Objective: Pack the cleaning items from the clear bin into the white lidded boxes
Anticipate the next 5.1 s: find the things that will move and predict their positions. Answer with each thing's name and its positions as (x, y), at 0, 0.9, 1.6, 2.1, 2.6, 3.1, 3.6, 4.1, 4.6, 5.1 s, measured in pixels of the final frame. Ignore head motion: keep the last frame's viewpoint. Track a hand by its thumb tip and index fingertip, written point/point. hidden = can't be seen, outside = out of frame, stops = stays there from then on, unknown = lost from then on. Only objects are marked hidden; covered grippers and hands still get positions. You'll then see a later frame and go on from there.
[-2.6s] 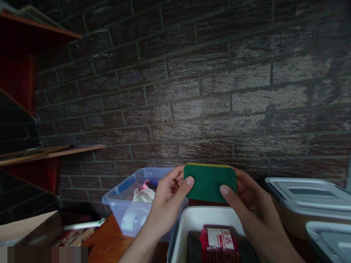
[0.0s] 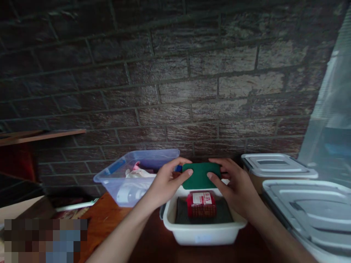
green and yellow sponge: (201, 176) (203, 210) (202, 213) (201, 218) (199, 218) (200, 220) (202, 218) (202, 220) (203, 219) (204, 223)
left hand: (194, 172)/(194, 167) (192, 224)/(196, 206) unknown
right hand: (212, 176)/(209, 163) (209, 206)/(207, 198) (208, 210)/(205, 203) (211, 217)/(207, 206) (212, 221)/(212, 207) (210, 214)/(211, 205) (212, 204)/(210, 208) (217, 222)/(213, 213) (217, 218)/(213, 208) (216, 217)/(209, 212)

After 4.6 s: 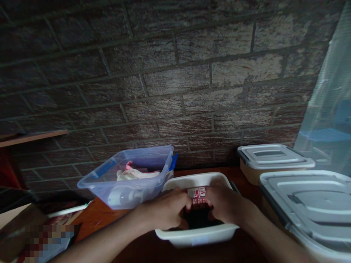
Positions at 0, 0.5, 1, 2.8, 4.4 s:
left hand: (185, 229)/(190, 214) (192, 229)/(201, 222) (188, 228)/(195, 219) (181, 221)/(184, 215) (193, 229)/(200, 228)
right hand: (213, 216)/(209, 206) (212, 215)/(204, 211) (213, 214)/(207, 209) (212, 199)/(212, 198) (211, 223)/(204, 216)

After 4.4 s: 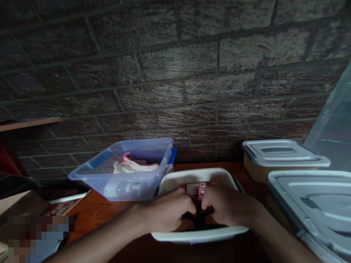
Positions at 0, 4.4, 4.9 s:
white lid with gray handle: (322, 207) outside (237, 160)
left hand: (192, 229)/(200, 228) outside (190, 157)/(185, 136)

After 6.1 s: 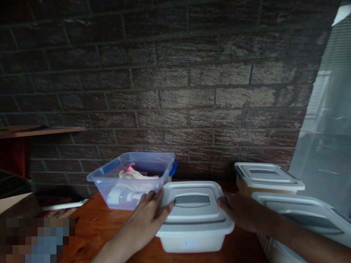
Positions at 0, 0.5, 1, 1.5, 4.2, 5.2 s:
white plastic box: (193, 232) (196, 234) (194, 242) (189, 240) (192, 231) (192, 231)
left hand: (171, 204)/(167, 191) (170, 203)/(164, 190) (163, 201)/(166, 203) (164, 204)/(156, 198) (163, 200)/(161, 224) (165, 200)/(160, 223)

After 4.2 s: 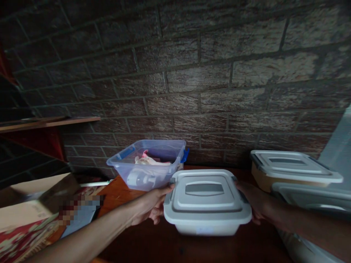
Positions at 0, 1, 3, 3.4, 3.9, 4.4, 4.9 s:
white plastic box: (207, 220) (206, 219) outside outside outside outside outside
white lid with gray handle: (205, 193) (204, 192) outside outside outside outside outside
left hand: (176, 185)/(174, 206) (178, 185)/(174, 205) (327, 139)/(305, 151) (350, 166)/(325, 176) outside/(336, 190) outside/(339, 190) outside/(331, 179)

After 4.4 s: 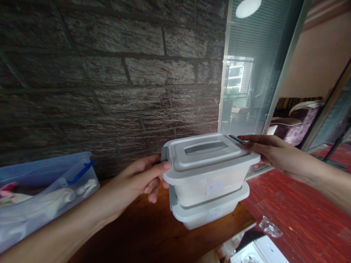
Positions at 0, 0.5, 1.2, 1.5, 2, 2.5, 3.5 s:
left hand: (173, 165)/(172, 173) (173, 167)/(174, 165) (164, 157)/(162, 147) (187, 154)/(185, 144) (200, 160)/(196, 148) (199, 161)/(197, 151) (109, 169)/(127, 145)
right hand: (242, 145)/(235, 141) (242, 145)/(236, 140) (247, 137)/(240, 131) (227, 143)/(220, 128) (223, 149)/(213, 137) (224, 149)/(213, 137) (164, 142)/(157, 122)

